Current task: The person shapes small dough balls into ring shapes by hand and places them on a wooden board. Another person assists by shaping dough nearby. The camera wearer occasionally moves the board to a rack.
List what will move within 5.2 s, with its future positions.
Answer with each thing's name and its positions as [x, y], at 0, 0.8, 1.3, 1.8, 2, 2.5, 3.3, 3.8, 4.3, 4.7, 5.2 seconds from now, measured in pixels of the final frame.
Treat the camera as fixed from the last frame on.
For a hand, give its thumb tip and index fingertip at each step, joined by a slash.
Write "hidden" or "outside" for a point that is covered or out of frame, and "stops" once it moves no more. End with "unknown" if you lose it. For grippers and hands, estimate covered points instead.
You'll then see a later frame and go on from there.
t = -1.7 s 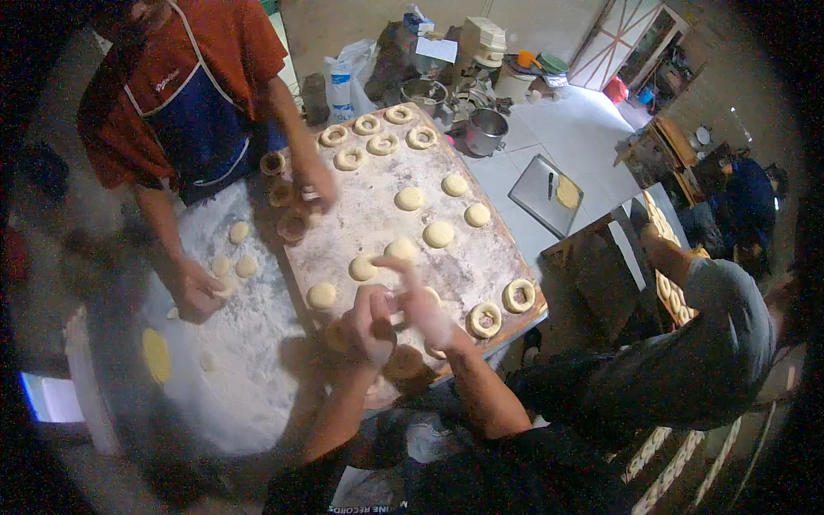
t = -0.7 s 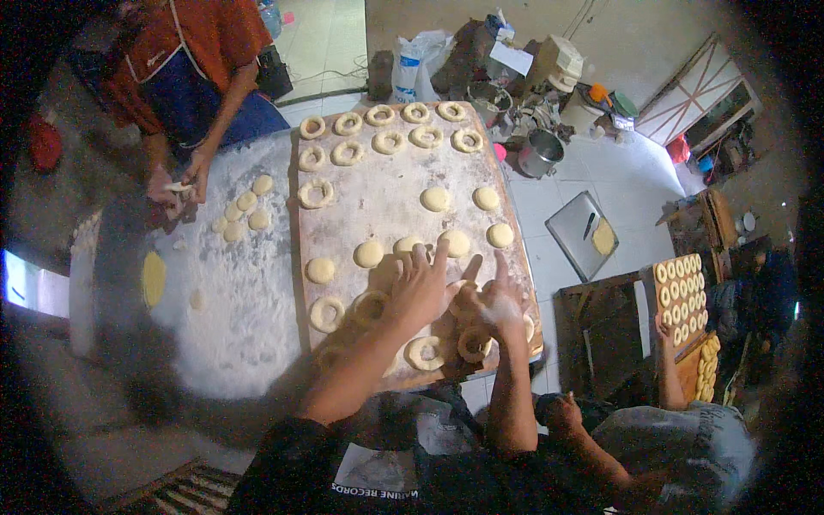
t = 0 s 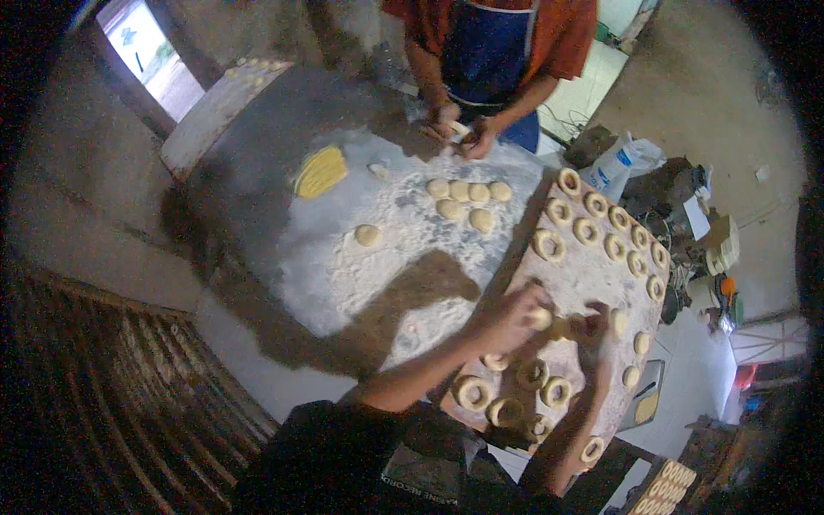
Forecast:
dough piece: [566, 327] [367, 246] [409, 253] [567, 373] [609, 404] [632, 433] [609, 421] stops
dough piece: [631, 376] [631, 376] [631, 376] [631, 376] [631, 376] [631, 376] [631, 376] [629, 370] [383, 239] [394, 243] [426, 245]
left hand: [532, 319]/[536, 303] [375, 262]/[374, 247] [393, 242]/[405, 236] [548, 327]/[549, 329] [596, 369]/[588, 363] [632, 403]/[626, 399] [596, 414]/[622, 382] [561, 342]/[560, 322] [381, 272]/[375, 263] [393, 260]/[393, 247] [407, 243]/[417, 233]
right hand: [571, 322]/[578, 312] [387, 244]/[403, 215] [422, 249]/[445, 224] [596, 356]/[583, 323] [625, 395]/[623, 367] [641, 428]/[637, 398] [601, 414]/[629, 405] [617, 361]/[624, 359] [390, 248]/[395, 235] [407, 261]/[421, 238] [429, 245]/[442, 231]

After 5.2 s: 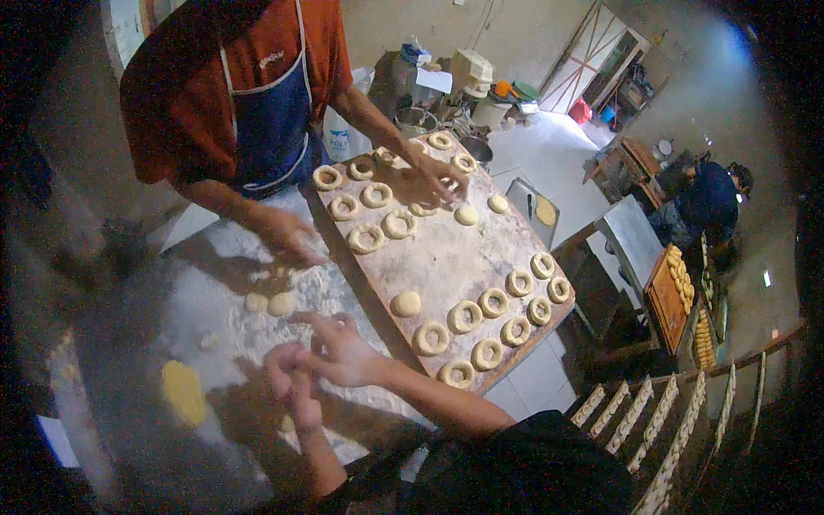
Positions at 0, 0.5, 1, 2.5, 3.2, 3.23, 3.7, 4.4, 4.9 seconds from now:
dough piece: [306, 358] [405, 315] [473, 269] [434, 304] stops
dough piece: hidden hidden hidden [291, 371] [277, 399] [274, 402] [348, 375] [453, 303] [426, 283]
dough piece: hidden hidden [313, 410] [279, 434] hidden hidden hidden [284, 424] [284, 424]
left hand: [294, 369]/[287, 351] [366, 312]/[368, 311] [434, 258]/[436, 260] [284, 419]/[274, 412] [284, 396]/[262, 384] [277, 397]/[252, 386] [339, 368]/[336, 352] [412, 294]/[412, 293] [376, 285]/[338, 273]
right hand: [306, 351]/[298, 329] [418, 283]/[389, 275] [473, 238]/[447, 235] [300, 369]/[290, 356] [293, 388]/[268, 361] [293, 393]/[266, 365] [349, 359]/[334, 342] [462, 267]/[423, 261] [402, 273]/[406, 229]

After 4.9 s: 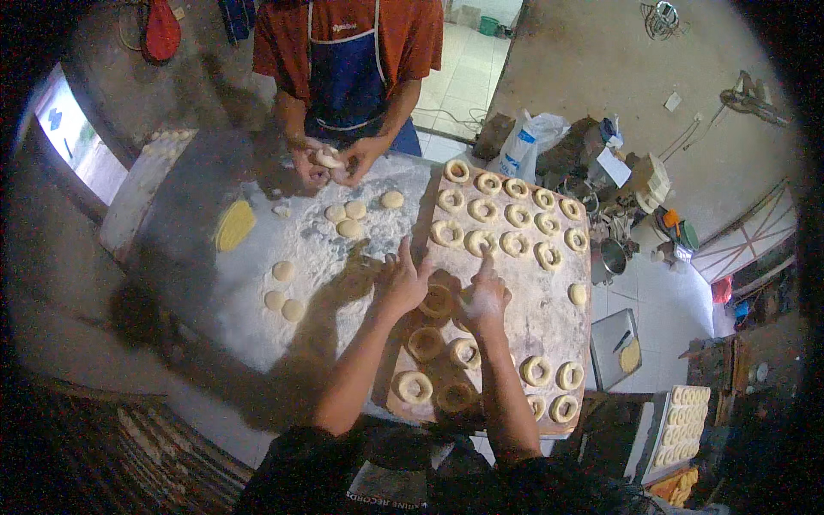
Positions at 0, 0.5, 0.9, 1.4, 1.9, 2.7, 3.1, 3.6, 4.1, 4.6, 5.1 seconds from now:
dough piece: [461, 299] [467, 308] [472, 316] stops
dough piece: [294, 310] [294, 310] [283, 312] [265, 278] [368, 308] [515, 336] [510, 328] stops
dough piece: [274, 300] [274, 300] [274, 300] [274, 300] [274, 300] [274, 300] [274, 300] [274, 300] [278, 310] [268, 306] [346, 309]
left hand: [428, 274]/[409, 243] [376, 305]/[366, 271] [289, 326]/[281, 313] [271, 290]/[261, 268] [354, 287]/[368, 284] [524, 306]/[522, 315] [507, 310]/[507, 281] [345, 311]/[337, 294] [291, 323]/[288, 322] [281, 322]/[280, 308] [344, 311]/[339, 288]
right hand: [453, 280]/[484, 250] [393, 303]/[403, 276] [280, 310]/[285, 298] [276, 287]/[278, 260] [382, 290]/[380, 270] [531, 322]/[533, 301] [515, 323]/[554, 299] [362, 309]/[356, 298] [274, 312]/[268, 294] [288, 316]/[290, 290] [377, 290]/[371, 280]

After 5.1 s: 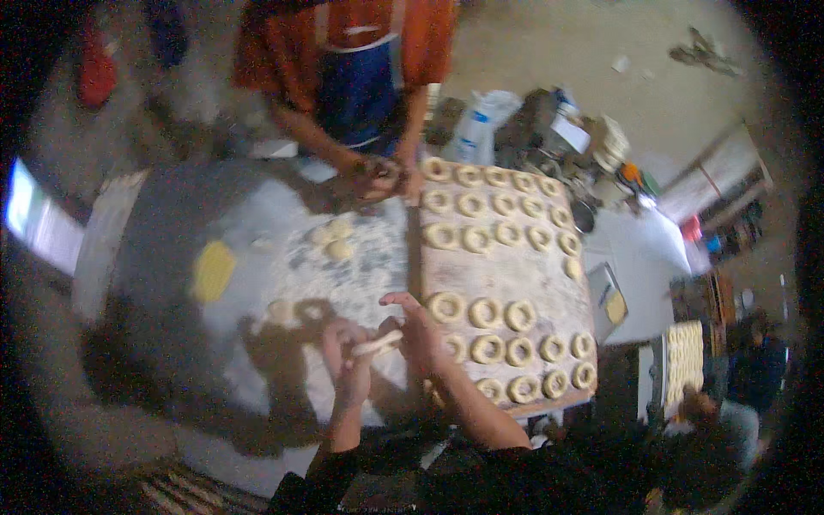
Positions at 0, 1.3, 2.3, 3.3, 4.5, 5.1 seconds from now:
dough piece: [376, 344] [570, 313] [556, 319] stops
dough piece: [573, 268] [573, 268] [376, 300] [279, 342] [579, 329] [587, 311]
left hand: [365, 341]/[354, 320] [563, 277]/[553, 269] [343, 359]/[334, 345] [284, 339]/[264, 322] [567, 319]/[562, 319] [593, 286]/[582, 272]
right hand: [394, 313]/[382, 302] [577, 287]/[577, 275] [385, 311]/[372, 293] [288, 347]/[280, 321] [585, 319]/[575, 309] [596, 297]/[615, 291]

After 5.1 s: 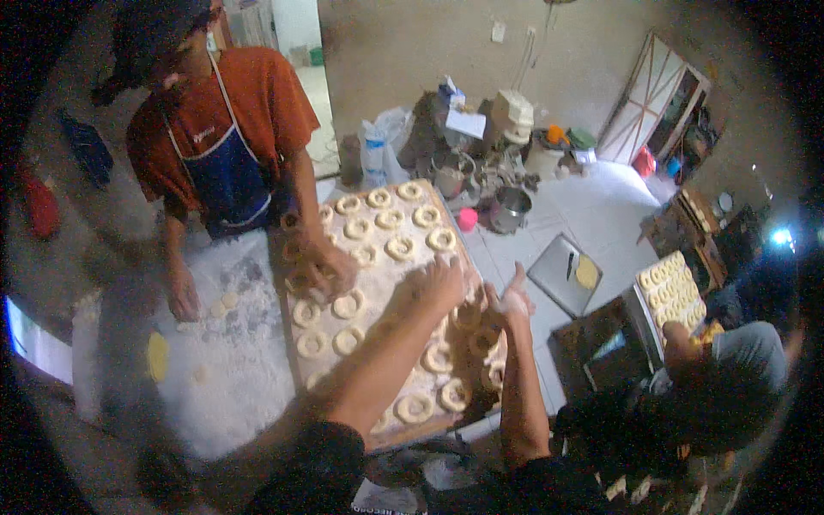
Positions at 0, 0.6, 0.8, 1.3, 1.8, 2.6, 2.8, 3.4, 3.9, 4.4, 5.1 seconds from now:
wooden board of dough rings: [384, 296] [384, 296] [384, 296] [384, 296] [384, 296] [384, 296] [384, 296] [384, 296] [384, 296] [384, 296] [382, 314]
dough piece: [474, 303] [470, 315] stops
dough piece: [200, 375] [200, 375] [200, 375] [206, 386] [191, 380] [302, 352] [388, 321] [462, 277] [450, 278] [459, 281] [459, 281]
left hand: [470, 274]/[456, 263] [407, 313]/[398, 279] [278, 367]/[261, 353] [208, 391]/[213, 386] [192, 380]/[179, 370] [284, 343]/[287, 334] [369, 317]/[373, 312] [455, 259]/[453, 262] [433, 278]/[424, 249] [297, 371]/[286, 352] [307, 438]/[298, 425]
right hand: [479, 284]/[513, 268] [418, 307]/[434, 274] [277, 359]/[269, 348] [204, 386]/[196, 373] [185, 383]/[179, 373] [304, 336]/[306, 322] [399, 308]/[392, 304] [470, 262]/[458, 259] [450, 279]/[472, 248] [521, 339]/[530, 324] [522, 404]/[530, 391]

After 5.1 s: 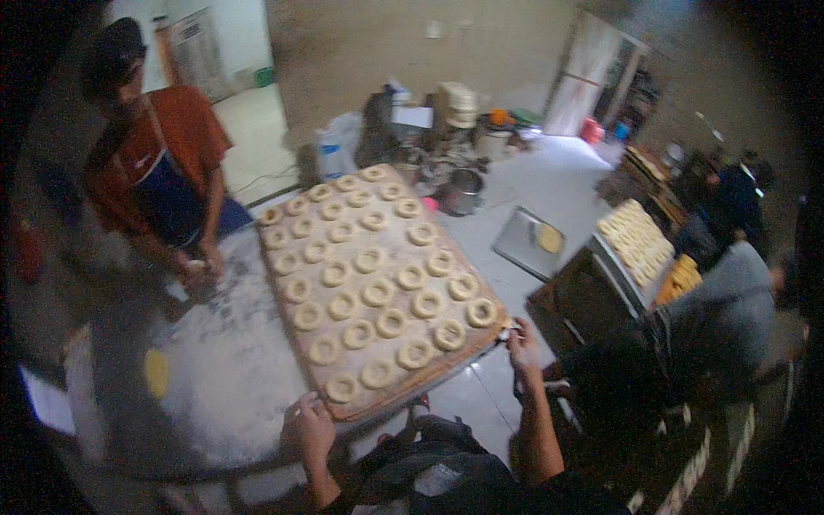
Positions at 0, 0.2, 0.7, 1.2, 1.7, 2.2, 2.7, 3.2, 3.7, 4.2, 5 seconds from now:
wooden board of dough rings: [367, 277] [376, 276] [388, 286] [379, 285] [374, 283] [372, 280] [381, 267] [370, 277] [465, 387] [461, 412] [202, 449]
left hand: [320, 405]/[309, 396] [335, 415]/[321, 399] [343, 419]/[333, 406] [339, 428]/[328, 417] [325, 424]/[325, 425] [313, 427]/[322, 402] unknown
right hand: [508, 333]/[512, 322] [487, 376]/[491, 363] [460, 426]/[463, 412] [515, 342]/[525, 326] [520, 321]/[517, 323] [516, 334]/[499, 327] [491, 364]/[484, 345] [379, 435]/[391, 417] [373, 510]/[388, 498] outside unknown

